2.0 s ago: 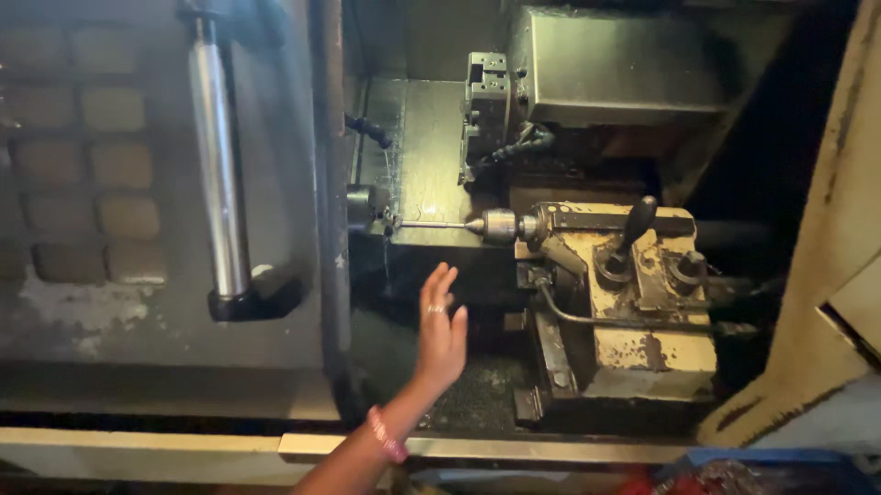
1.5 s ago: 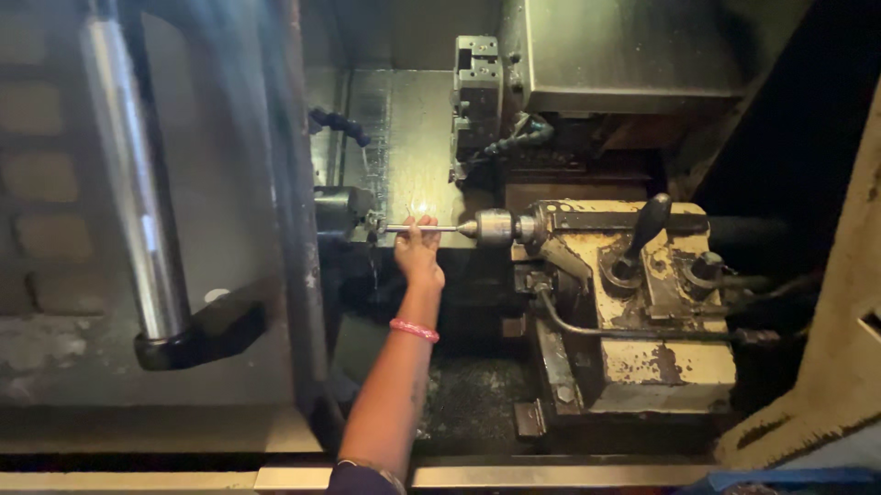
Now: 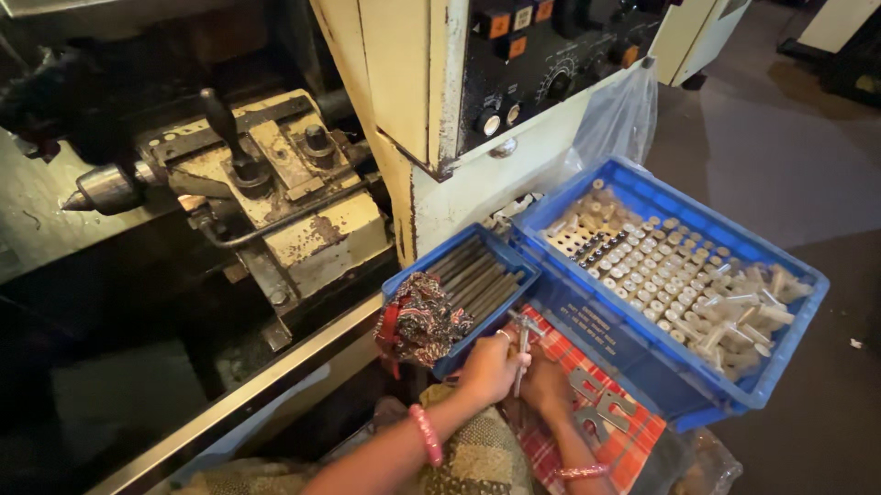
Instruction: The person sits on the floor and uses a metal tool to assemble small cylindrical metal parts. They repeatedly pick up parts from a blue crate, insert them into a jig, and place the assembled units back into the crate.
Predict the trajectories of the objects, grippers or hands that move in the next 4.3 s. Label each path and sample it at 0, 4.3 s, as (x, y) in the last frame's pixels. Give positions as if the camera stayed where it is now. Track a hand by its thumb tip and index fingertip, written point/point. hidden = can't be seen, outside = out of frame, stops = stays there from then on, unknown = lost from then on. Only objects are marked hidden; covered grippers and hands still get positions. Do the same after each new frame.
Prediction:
right hand: (515, 370)/(529, 349) (500, 119)/(504, 116)

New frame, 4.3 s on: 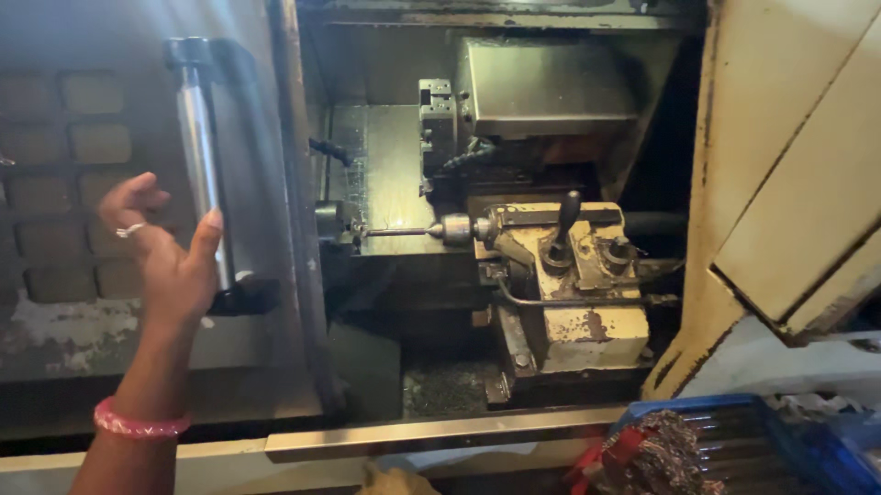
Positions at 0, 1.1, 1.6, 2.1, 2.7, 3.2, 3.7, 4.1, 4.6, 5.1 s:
grey sliding lathe door with steel handle: (110, 234) (245, 231) (357, 230) (414, 227) (442, 226) (484, 224) stops
left hand: (209, 211)/(136, 176) (396, 229)/(367, 197) (520, 247)/(498, 216) (614, 252)/(601, 214) (669, 250)/(653, 215) (664, 369)/(642, 318) (575, 483)/(576, 448) (605, 493)/(609, 463) outside/(607, 479) outside
right hand: (851, 317)/(857, 317) (717, 411)/(738, 387) (606, 447)/(607, 424) (603, 447)/(604, 424) (610, 445)/(614, 424) (612, 441)/(617, 428) (618, 440)/(616, 429) outside outside outside

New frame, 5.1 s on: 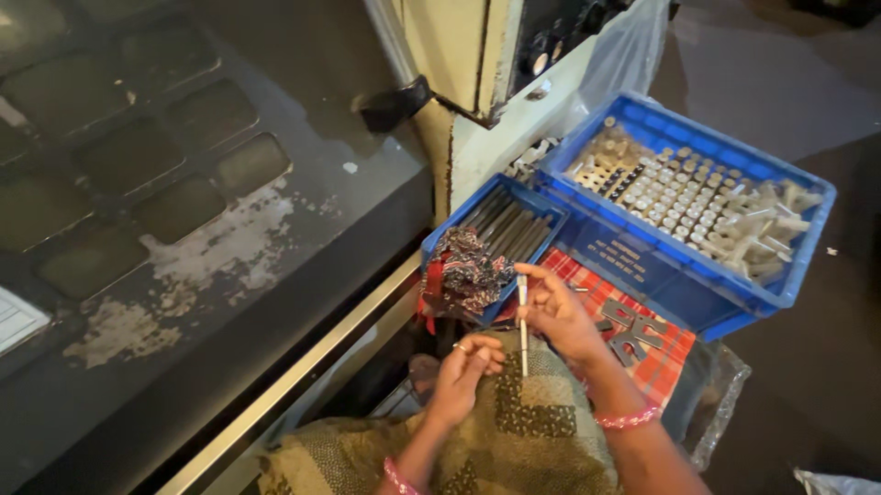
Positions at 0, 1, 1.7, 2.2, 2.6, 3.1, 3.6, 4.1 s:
shiny machined steel shaft: (523, 326) (532, 296) (650, 281) (678, 304) (672, 314) (678, 315) (614, 308) (608, 311)
flat steel snap gauge: (610, 325) (610, 325) (610, 325) (594, 324) (585, 323) (592, 315) (573, 309) (573, 314)
left hand: (486, 348)/(496, 346) (476, 348)/(484, 356) (602, 337)/(594, 325) (604, 321)/(598, 309) (595, 334)/(590, 319) (581, 304)/(583, 304) (559, 289)/(576, 294) (560, 292)/(575, 295)
right hand: (520, 311)/(518, 270) (538, 290)/(551, 264) (656, 289)/(662, 292) (680, 312)/(687, 315) (664, 324)/(666, 320) (664, 320)/(662, 313) (606, 323)/(615, 318) (595, 319)/(601, 313)

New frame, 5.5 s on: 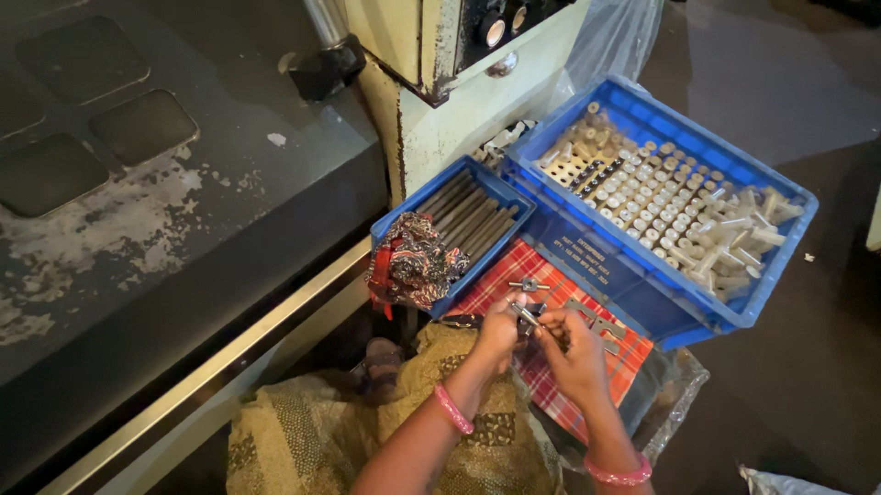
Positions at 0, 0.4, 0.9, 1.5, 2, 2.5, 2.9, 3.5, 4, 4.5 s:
shiny machined steel shaft: (535, 323) (534, 326) (567, 341) (594, 347) (584, 349) (574, 320) (541, 326) (544, 335) (600, 338) (605, 343)
flat steel snap gauge: (577, 355) (577, 355) (577, 355) (577, 355) (562, 354) (538, 319) (533, 324) (536, 330) (555, 360) (559, 352)
left hand: (521, 295)/(534, 303) (524, 294)/(533, 309) (526, 301)/(537, 310) (548, 333)/(540, 326) (560, 336)/(554, 338) (522, 293)/(533, 308) (522, 290)/(538, 299) (534, 300)/(546, 322) (556, 345)/(542, 346) (558, 344)/(546, 337)
right hand: (538, 331)/(543, 321) (541, 335)/(546, 337) (577, 337)/(554, 342) (567, 367)/(596, 355) (564, 354)/(572, 356) (570, 328)/(570, 323) (543, 330)/(545, 324) (542, 338)/(542, 339) (582, 340)/(597, 332) (590, 351)/(598, 350)

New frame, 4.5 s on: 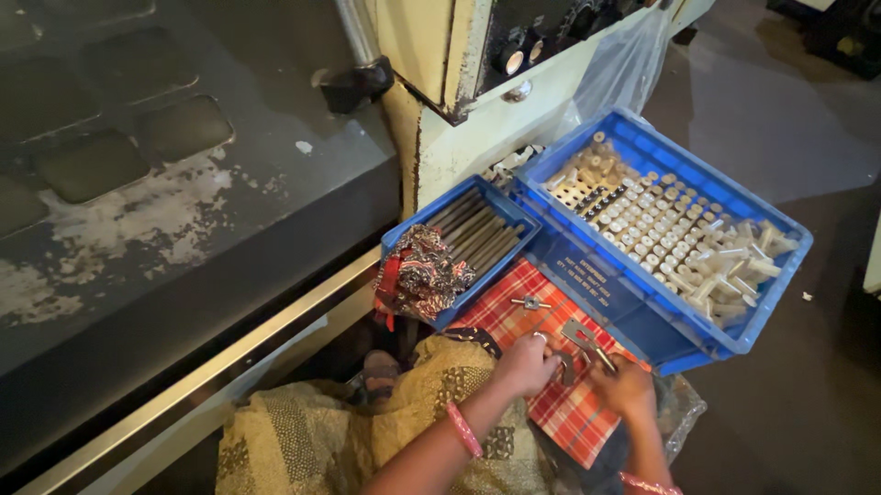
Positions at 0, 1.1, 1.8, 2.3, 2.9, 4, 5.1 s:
shiny machined steel shaft: (606, 360) (543, 342) (597, 344) (587, 332) (580, 325) (537, 339) (538, 346)
flat steel snap gauge: (606, 360) (549, 347) (558, 367) (577, 389) stops
flat steel snap gauge: (578, 334) (578, 334) (578, 334) (574, 330) (548, 332) (522, 334) (527, 338)
left hand: (560, 357)/(549, 350) (543, 311)/(553, 337) (557, 358)/(550, 362) (554, 356)/(546, 351) (543, 317)/(549, 321) (519, 301)/(527, 316) (532, 309)/(537, 326)
right hand: (590, 367)/(599, 368) (552, 349)/(557, 345) (583, 344)/(587, 334) (572, 341)/(585, 331) (568, 330)/(573, 318) (540, 353)/(543, 336) (545, 350)/(543, 361)

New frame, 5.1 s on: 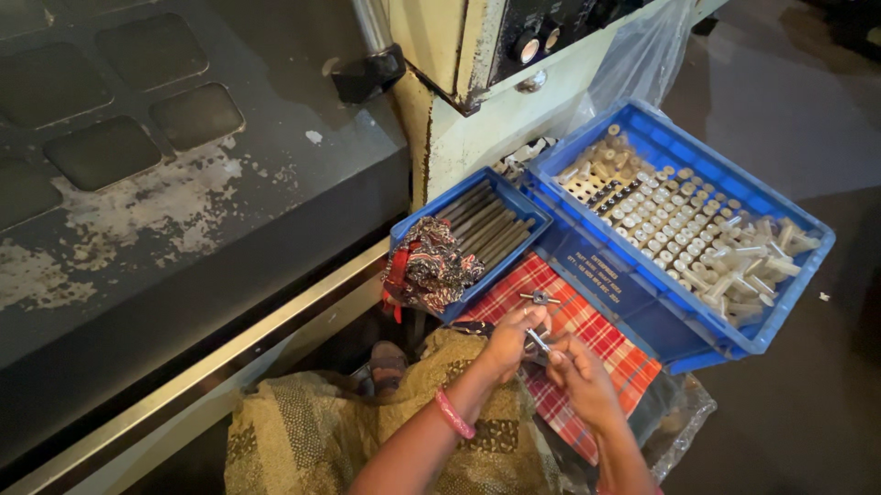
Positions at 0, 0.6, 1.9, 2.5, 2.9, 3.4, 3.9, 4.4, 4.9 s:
shiny machined steel shaft: (545, 346) (548, 348) (575, 355) (608, 329) (656, 190) (683, 152) (692, 170) stops
flat steel snap gauge: (534, 338) (540, 341) (547, 351) (576, 359) (590, 358) stops
left hand: (540, 309)/(545, 327) (545, 312)/(549, 329) (548, 315)/(547, 330) (563, 352)/(556, 341) (562, 352)/(553, 344) (566, 351)/(556, 346) (568, 359)/(563, 350) (573, 356)/(565, 350) (576, 355)/(566, 349)
right hand: (553, 351)/(551, 362) (555, 350)/(548, 373) (556, 343)/(555, 361) (602, 339)/(608, 323) (661, 204)/(664, 184) (703, 140)/(718, 136) (712, 158)/(712, 153) (699, 159)/(704, 147) (701, 158)/(717, 147)

